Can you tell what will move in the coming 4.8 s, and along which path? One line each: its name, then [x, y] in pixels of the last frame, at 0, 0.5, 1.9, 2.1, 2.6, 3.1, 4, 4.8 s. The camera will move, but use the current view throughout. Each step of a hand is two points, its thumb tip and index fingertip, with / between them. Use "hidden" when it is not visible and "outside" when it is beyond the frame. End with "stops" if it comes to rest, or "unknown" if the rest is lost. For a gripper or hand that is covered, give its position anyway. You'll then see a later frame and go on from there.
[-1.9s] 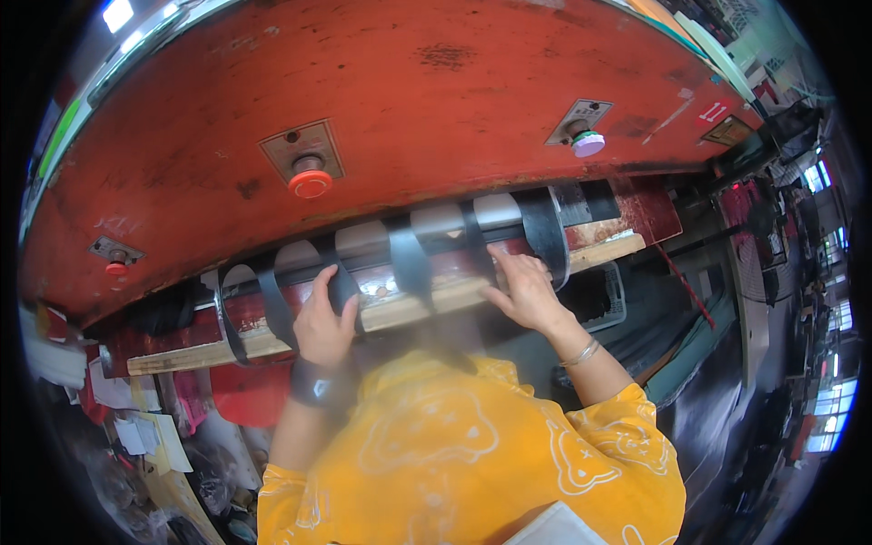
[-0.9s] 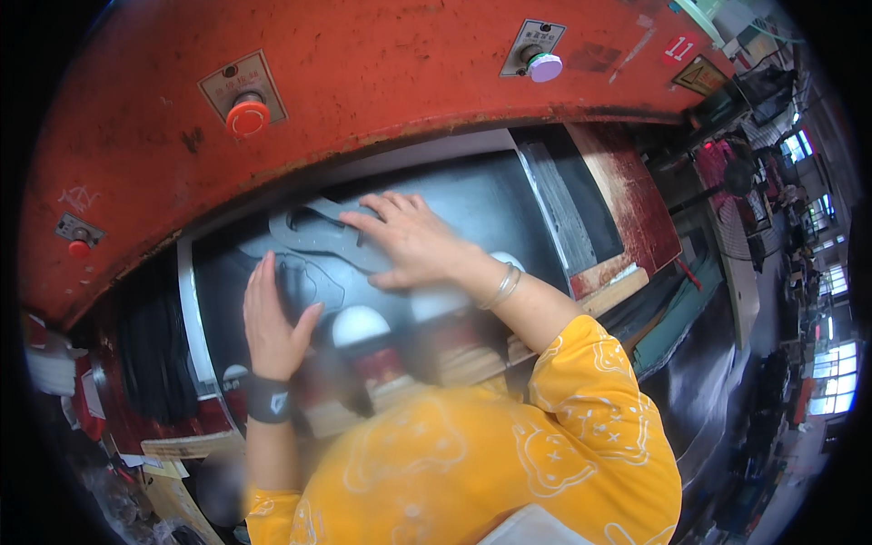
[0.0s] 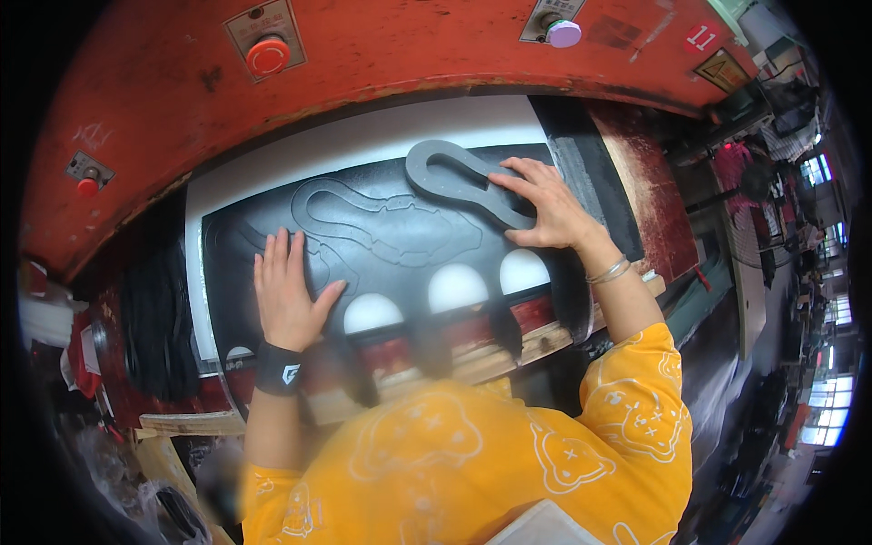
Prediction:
gray shoe-shaped cutting die: [477, 187] [489, 192] [495, 206] [487, 201] [491, 187] [528, 195] [614, 212] [614, 212]
black sheet with cutouts: [395, 259] [395, 259] [395, 259] [395, 259] [395, 259] [395, 259] [413, 312] [441, 293]
left hand: [337, 283]/[297, 233] [337, 274]/[298, 228] [391, 182]/[379, 150] [389, 170]/[387, 151] [390, 166]/[390, 155] [259, 277]/[235, 252] [249, 340]/[230, 317] [479, 319]/[468, 263]
right hand: [515, 231]/[496, 178] [521, 238]/[506, 182] [552, 256]/[563, 196] [537, 257]/[546, 190] [547, 238]/[540, 171] [557, 238]/[550, 187] [532, 384]/[529, 369] [534, 323]/[506, 317]

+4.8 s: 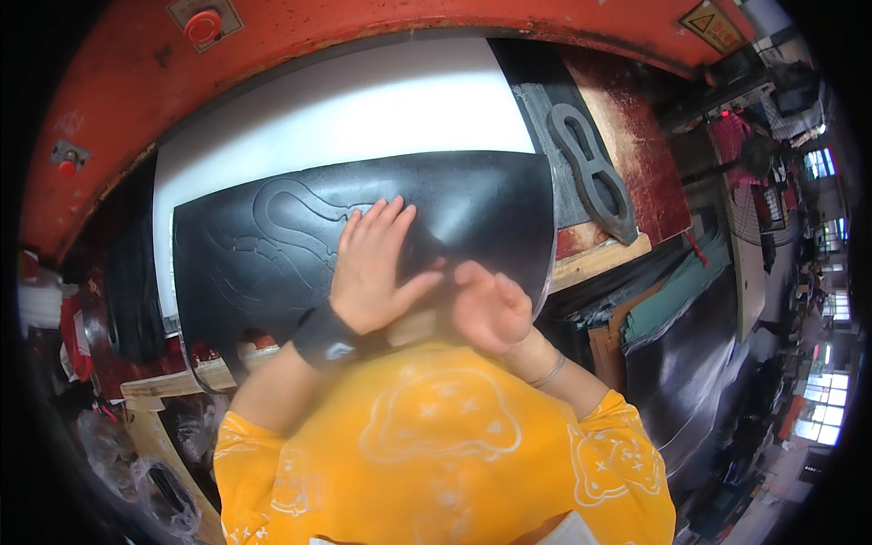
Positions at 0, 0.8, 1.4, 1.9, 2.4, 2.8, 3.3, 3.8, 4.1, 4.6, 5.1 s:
black sheet with cutouts: [388, 245] [313, 289] [334, 288] [446, 195] [446, 195] [446, 195] [446, 195] [446, 195] [446, 195] [446, 195] [442, 294]
black loop-shaped shoe upper pieces: hidden [122, 256] [134, 243] [100, 202] [365, 84] [323, 125] [348, 177] [269, 180] [84, 262] [111, 289] hidden
black notched inner offcuts: hidden hidden hidden hidden hidden hidden hidden [339, 202] [368, 193] [378, 192] [676, 201]
left hand: [424, 271]/[411, 209] [164, 288]/[158, 259] [134, 258]/[127, 240] [128, 270]/[151, 266] [230, 146]/[289, 98] [280, 158]/[304, 168] [311, 194]/[305, 185] [261, 202]/[263, 202] [78, 272]/[93, 287] [188, 321]/[173, 294] [282, 323]/[281, 320]
right hand: [487, 278]/[456, 270] [511, 333]/[483, 301] [405, 205]/[395, 186] [284, 278]/[264, 276] [371, 127]/[372, 113] [394, 90]/[380, 120] [357, 209]/[344, 185] [322, 228]/[327, 197] [378, 177]/[373, 162] [386, 178]/[383, 158] [695, 218]/[693, 212]

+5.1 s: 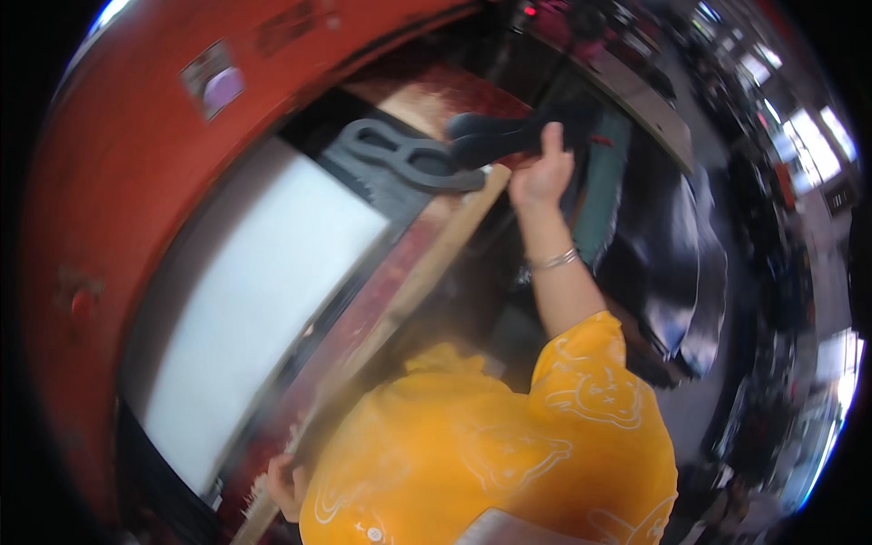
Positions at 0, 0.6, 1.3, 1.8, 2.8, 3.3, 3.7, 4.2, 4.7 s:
black sheet with cutouts: [395, 354] [432, 313] [502, 335] [612, 421] [637, 513] [703, 490] [658, 489] [665, 458] [699, 522]
left hand: [295, 462]/[293, 459] [340, 336]/[337, 331] [563, 281]/[564, 265] [539, 445]/[569, 402] [657, 415]/[661, 431] [701, 450]/[735, 417] [686, 396]/[691, 405] [734, 405]/[735, 405] [760, 399]/[760, 406]
right hand: [544, 133]/[540, 128] [521, 205]/[515, 207] [578, 358]/[583, 334] [710, 507]/[726, 476] outside [768, 487]/[759, 502] [748, 497]/[746, 504] [695, 541]/[688, 544] outside

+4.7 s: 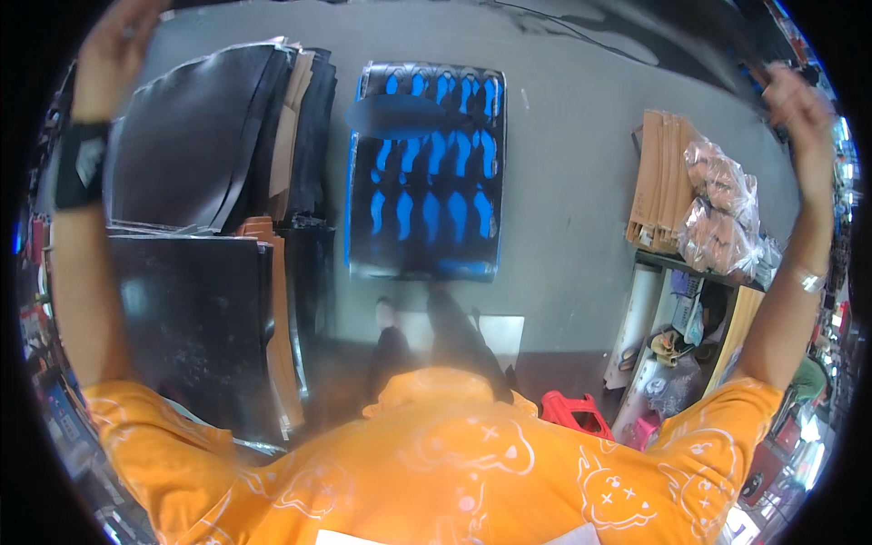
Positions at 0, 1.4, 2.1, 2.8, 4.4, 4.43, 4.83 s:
black sheet with cutouts: [640, 30] [415, 219] [403, 137] stops
uncut glossy black sheet: [191, 334] [191, 334] [191, 334] [175, 334] [130, 336] [131, 335] [147, 348]
left hand: [177, 36]/[203, 4] [369, 272]/[356, 269] [368, 315]/[356, 312] [227, 393]/[221, 405] [164, 389]/[159, 379] [165, 393]/[160, 383] [191, 433]/[187, 423]
right hand: [768, 95]/[758, 72] [512, 270]/[520, 271] [480, 282]/[483, 282] [254, 232]/[254, 207] [141, 286]/[155, 286] [143, 291]/[157, 294] [157, 353]/[183, 327]

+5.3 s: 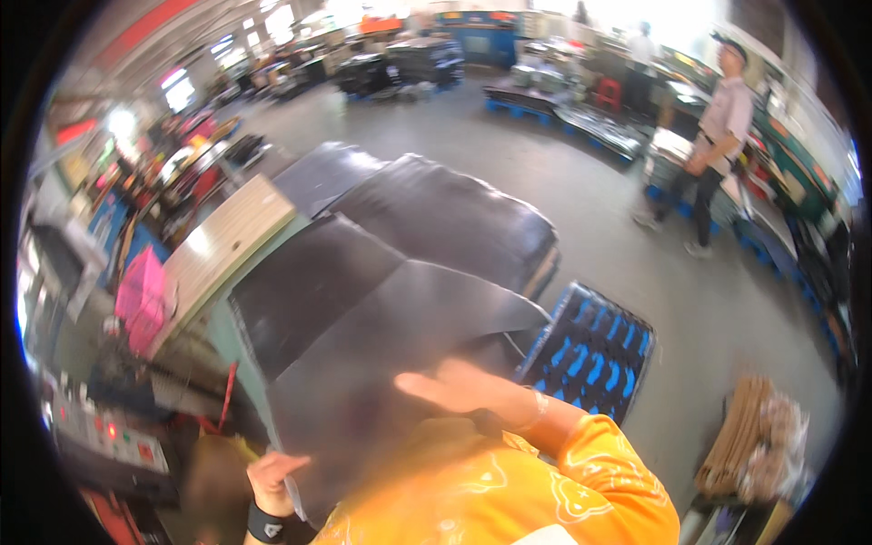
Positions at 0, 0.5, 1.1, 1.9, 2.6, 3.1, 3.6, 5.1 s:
uncut glossy black sheet: [388, 361] [374, 421] [461, 455] [673, 416] [493, 312] hidden hidden hidden
left hand: [308, 474]/[305, 459] [262, 542]/[268, 526] outside [751, 514]/[759, 495] outside/[610, 543] outside unknown
right hand: [396, 379]/[397, 378] [434, 399]/[389, 349] [602, 485]/[546, 429] [800, 386]/[795, 358] unknown

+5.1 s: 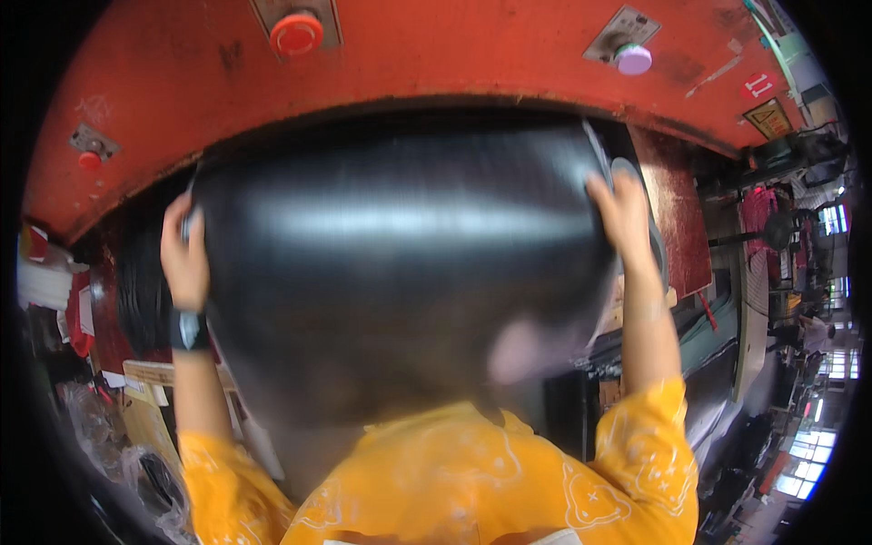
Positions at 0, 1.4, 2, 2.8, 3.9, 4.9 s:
gray shoe-shaped cutting die: [629, 177] [617, 219] [348, 180] [265, 204] [249, 181] hidden
uncut glossy black sheet: [402, 266] [406, 187] stops
left hand: [199, 227]/[187, 211] [190, 251]/[187, 238] [215, 248]/[213, 227] [242, 312]/[224, 278] [274, 317]/[273, 297] [274, 231]/[266, 239]
right hand: [587, 185]/[603, 202] [614, 268]/[628, 222] [350, 243]/[355, 181] [263, 280]/[245, 234] [640, 43]/[687, 61] [355, 249]/[356, 224]

